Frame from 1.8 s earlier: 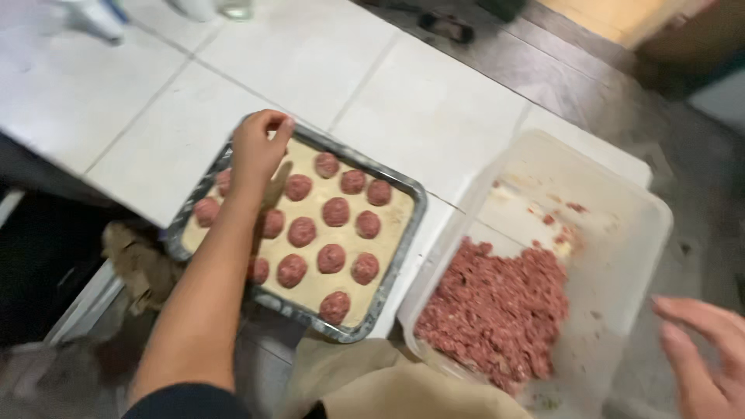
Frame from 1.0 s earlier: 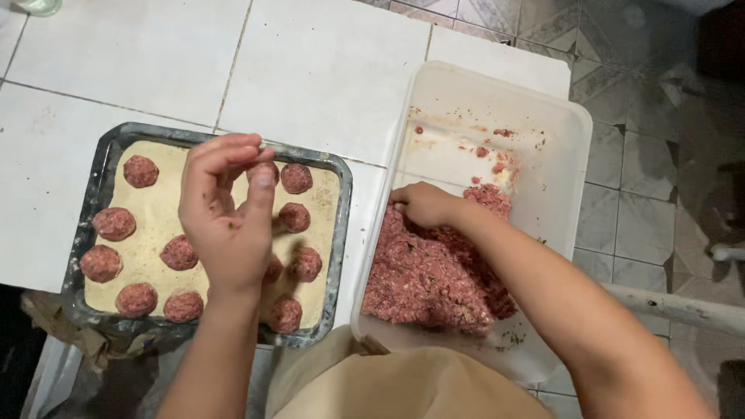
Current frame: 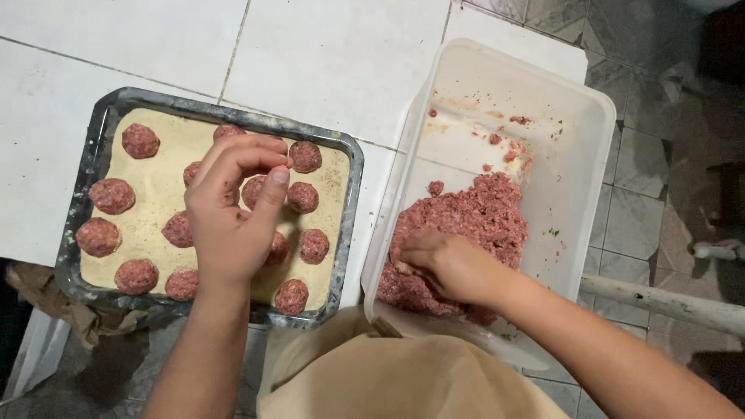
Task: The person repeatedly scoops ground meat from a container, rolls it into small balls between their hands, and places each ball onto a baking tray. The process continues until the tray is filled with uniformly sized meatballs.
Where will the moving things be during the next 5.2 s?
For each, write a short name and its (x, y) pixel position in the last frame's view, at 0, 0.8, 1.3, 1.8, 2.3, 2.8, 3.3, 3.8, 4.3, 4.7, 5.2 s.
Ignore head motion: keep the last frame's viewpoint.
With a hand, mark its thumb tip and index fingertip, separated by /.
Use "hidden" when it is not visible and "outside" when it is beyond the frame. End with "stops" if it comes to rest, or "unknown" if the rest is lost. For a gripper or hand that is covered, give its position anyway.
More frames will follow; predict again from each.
raw meatball: hidden hidden hidden (450, 278) (517, 234) (505, 237) (538, 230) (491, 222) (447, 215) (452, 226) (442, 223)
left hand: (285, 161)/(281, 160) (343, 186)/(349, 181) (381, 199)/(385, 195) (379, 204)/(385, 201) (479, 202)/(484, 188) (503, 249)/(505, 218) (458, 180)/(484, 174) (411, 176)/(497, 167) (402, 155)/(447, 161) (423, 151)/(505, 173) (416, 160)/(494, 149)
right hand: (414, 271)/(399, 264) (425, 274)/(423, 272) (416, 280)/(415, 272) (456, 292)/(429, 285) (516, 260)/(527, 200) (496, 254)/(509, 218) (627, 262)/(547, 188) (431, 310)/(441, 269) (465, 321)/(431, 244) (545, 314)/(523, 240) (504, 295)/(498, 271)

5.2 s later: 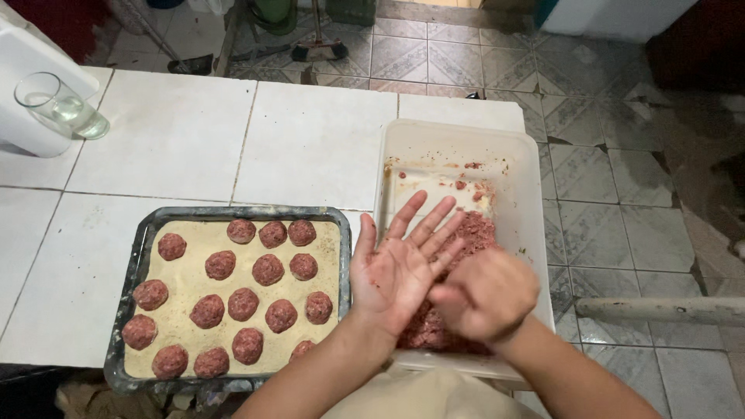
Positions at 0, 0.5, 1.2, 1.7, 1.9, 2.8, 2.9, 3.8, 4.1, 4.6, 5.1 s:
raw meatball: (406, 257) (402, 256) (411, 272) (420, 254) (421, 256) (427, 266) hidden hidden hidden hidden (183, 281)
left hand: (367, 213)/(425, 193) (371, 209)/(395, 241) (375, 227)/(425, 233) (375, 231)/(415, 238) (384, 214)/(423, 235) (376, 219)/(419, 231) (381, 220)/(421, 239) (362, 216)/(407, 232) (357, 222)/(404, 236) (187, 279)/(191, 258) (236, 299)/(269, 225)
right hand: (438, 296)/(446, 285) (506, 289)/(474, 277) (394, 324)/(397, 285) (400, 291)/(387, 251) (371, 311)/(377, 279) (395, 309)/(386, 264) (385, 311)/(391, 280) (373, 317)/(371, 277) (376, 328)/(368, 279) (487, 305)/(463, 235) (506, 236)/(492, 219)

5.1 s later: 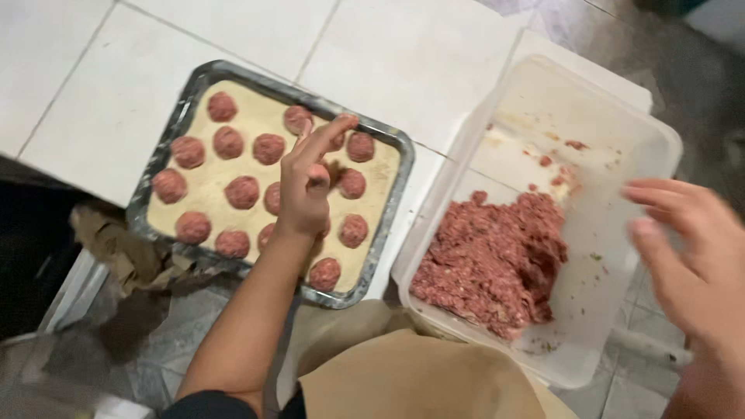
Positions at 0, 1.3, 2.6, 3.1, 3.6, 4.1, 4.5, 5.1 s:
raw meatball: hidden (536, 225) (541, 233) (514, 244) (511, 235) (508, 225) (553, 274) (537, 253)
left hand: (302, 181)/(348, 114) (513, 169)/(537, 185) (522, 226)/(517, 228) (541, 202)/(560, 196) (499, 166)/(552, 183) (481, 150)/(574, 186) (473, 160)/(545, 169) (500, 155)/(610, 172)
right hand: (608, 226)/(598, 202) (559, 242)/(558, 202) (561, 234)/(571, 214) (591, 264)/(605, 209) (558, 309)/(562, 258) (576, 298)/(577, 207) (517, 310)/(536, 248) (550, 328)/(540, 248)

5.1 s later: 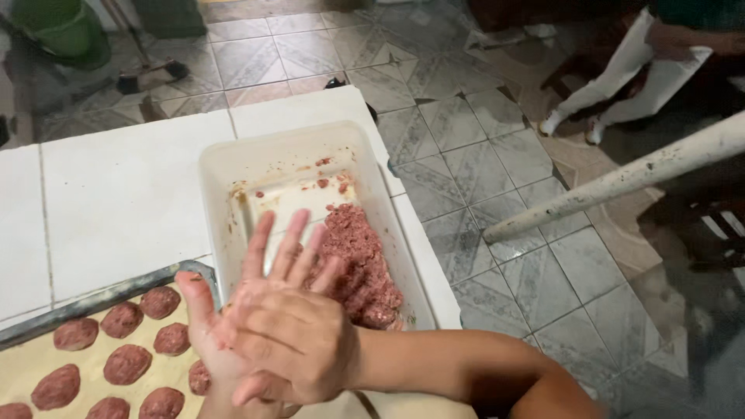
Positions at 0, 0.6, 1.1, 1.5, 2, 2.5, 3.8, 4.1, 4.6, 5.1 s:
raw meatball: (263, 321) (248, 313) (243, 327) (239, 339) (247, 299) (248, 329) hidden (7, 376) stops
left hand: (183, 275)/(271, 222) (211, 262)/(271, 262) (193, 272)/(262, 241) (197, 275)/(281, 252) (209, 273)/(267, 252) (223, 277)/(274, 269) outside/(40, 350) outside/(13, 347) (288, 292)/(281, 276) (251, 309)/(250, 298)
right hand: (240, 407)/(237, 330) (234, 404)/(235, 322) (208, 405)/(231, 318) (226, 403)/(224, 314) (304, 355)/(260, 286) (249, 353)/(242, 313) unknown

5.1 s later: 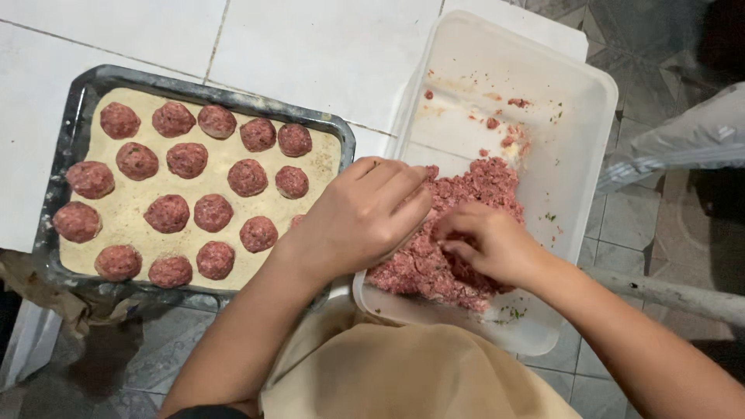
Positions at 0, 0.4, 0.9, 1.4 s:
lump of ground meat: hidden (453, 277) (482, 211) (466, 221)
left hand: (431, 206)/(428, 194) (397, 213)/(396, 199) (458, 174)/(475, 171) (417, 157)/(471, 199)
right hand: (439, 258)/(436, 243) (447, 283)/(443, 270) (517, 265)/(515, 218) (467, 261)/(504, 175)

